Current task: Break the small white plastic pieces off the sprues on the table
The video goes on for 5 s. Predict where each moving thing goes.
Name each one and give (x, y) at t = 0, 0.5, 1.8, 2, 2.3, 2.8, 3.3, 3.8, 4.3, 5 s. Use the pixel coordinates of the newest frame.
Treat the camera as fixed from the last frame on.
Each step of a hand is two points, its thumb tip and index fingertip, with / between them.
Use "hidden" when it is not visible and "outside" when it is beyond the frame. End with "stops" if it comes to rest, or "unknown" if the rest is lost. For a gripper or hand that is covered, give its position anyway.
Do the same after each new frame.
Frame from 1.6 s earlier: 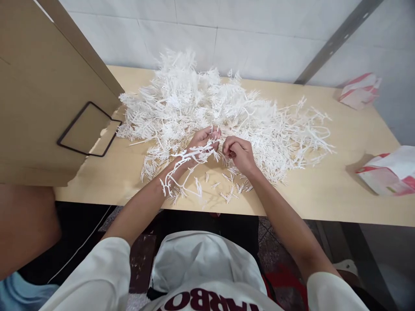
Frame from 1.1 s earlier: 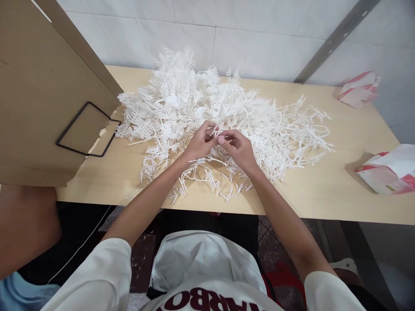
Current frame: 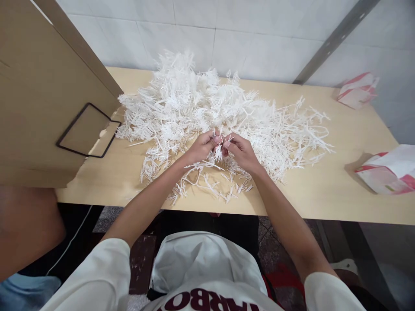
left hand: (226, 137)/(219, 144) (224, 135)/(216, 142) (225, 134)/(218, 135) (227, 146)/(219, 139) (226, 149)/(219, 145) (225, 142)/(224, 143) (219, 142)/(219, 145) (219, 137)/(217, 141) (220, 143)/(218, 146) (224, 139)/(217, 145)
right hand: (224, 142)/(224, 148) (217, 145)/(217, 146) (218, 142)/(218, 146) (222, 140)/(219, 139) (220, 142)/(221, 141) (232, 133)/(226, 134) (220, 144)/(219, 147) (223, 142)/(217, 140) (217, 147)/(220, 154) (217, 146)/(218, 150)

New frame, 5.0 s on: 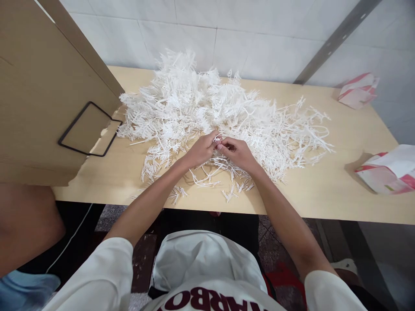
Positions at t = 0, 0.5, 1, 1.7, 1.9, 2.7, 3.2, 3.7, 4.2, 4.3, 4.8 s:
left hand: (225, 139)/(218, 144) (225, 133)/(218, 141) (221, 143)/(222, 140) (224, 141)/(222, 140) (224, 139)/(221, 140) (210, 152)/(219, 148) (217, 144)/(221, 143) (222, 136)/(218, 137) (225, 133)/(221, 133) (227, 137)/(222, 136) (227, 142)/(223, 145)
right hand: (218, 145)/(219, 149) (224, 139)/(220, 146) (223, 140)/(221, 138) (225, 138)/(225, 139) (231, 135)/(228, 136) (220, 148)/(223, 149) (226, 140)/(223, 141) (224, 141)/(221, 146) (222, 138)/(221, 137) (224, 137)/(224, 134) (227, 135)/(226, 133)

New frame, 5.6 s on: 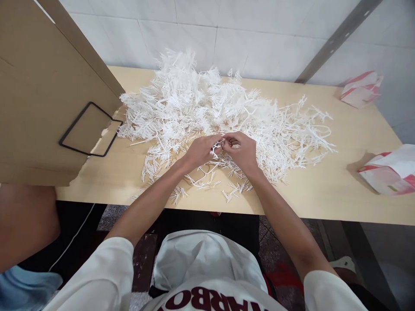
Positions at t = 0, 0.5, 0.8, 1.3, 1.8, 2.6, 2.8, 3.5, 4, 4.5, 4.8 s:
left hand: (219, 147)/(223, 145) (220, 147)/(221, 147) (219, 141)/(217, 145) (226, 138)/(222, 143) (220, 142)/(217, 144) (225, 142)/(221, 143) (216, 148)/(218, 146) (223, 139)/(220, 138) (211, 150)/(218, 141) (220, 137)/(219, 135) (220, 135)/(220, 132)
right hand: (227, 142)/(222, 138) (226, 146)/(224, 143) (233, 143)/(232, 143) (224, 138)/(219, 137) (227, 141)/(227, 146) (221, 142)/(220, 146) (220, 148)/(221, 150) (220, 142)/(218, 141) (221, 147)/(220, 150) (223, 143)/(222, 147) (223, 140)/(222, 137)

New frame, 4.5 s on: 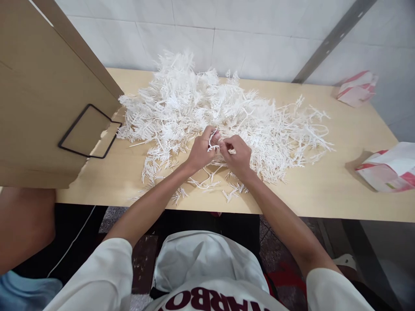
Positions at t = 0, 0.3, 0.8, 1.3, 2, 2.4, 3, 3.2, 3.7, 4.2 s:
left hand: (220, 136)/(218, 135) (220, 135)/(219, 132) (217, 140)/(219, 139) (216, 144)/(218, 145) (231, 143)/(223, 148) (226, 135)/(219, 142) (215, 148)/(216, 145) (212, 151)/(218, 147) (229, 142)/(221, 148) (230, 139)/(223, 144)
right hand: (222, 143)/(222, 147) (223, 140)/(221, 137) (220, 141)/(221, 138) (222, 145)/(222, 144) (225, 144)/(229, 150) (229, 138)/(231, 148) (221, 145)/(219, 147) (223, 148)/(222, 152) (225, 146)/(224, 157) (224, 141)/(223, 154)

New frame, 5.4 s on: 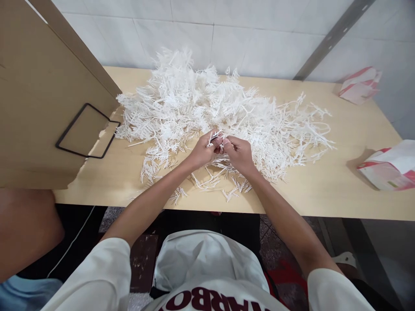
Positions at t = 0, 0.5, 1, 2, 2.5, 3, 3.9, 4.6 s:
white branching plastic sprue: (214, 158) (210, 153) (210, 157) (211, 153) (214, 153) (213, 140) (218, 124) (221, 128)
left hand: (226, 136)/(219, 143) (223, 131)/(218, 133) (226, 137)/(218, 141) (222, 135)/(219, 130) (222, 138)/(220, 132) (217, 129)/(215, 133) (208, 122)/(202, 109) (212, 127)/(207, 122)
right hand: (224, 138)/(222, 151) (223, 139)/(229, 137) (219, 143)/(220, 148) (225, 142)/(218, 135) (226, 135)/(225, 136) (252, 119)/(248, 116) (230, 129)/(233, 132) (239, 127)/(237, 119)

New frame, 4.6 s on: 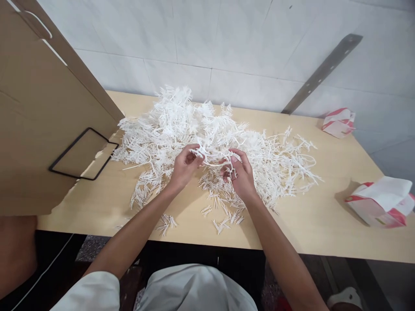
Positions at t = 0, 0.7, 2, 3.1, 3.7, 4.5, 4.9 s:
white branching plastic sprue: (214, 159) (294, 142) hidden hidden hidden hidden hidden
white plastic sprue with leafy pieces: hidden hidden (215, 151) (223, 167) (217, 158) stops
left hand: (205, 157)/(201, 151) (196, 152)/(194, 139) (207, 160)/(207, 147) (191, 152)/(188, 132) (206, 163)/(209, 156) (211, 164)/(210, 163) (209, 164)/(210, 160)
right hand: (230, 160)/(228, 150) (277, 152)/(313, 142) (217, 164)/(215, 163) (250, 173)/(236, 163) (217, 163)/(223, 162) (215, 170)/(216, 166) (223, 169)/(217, 176)

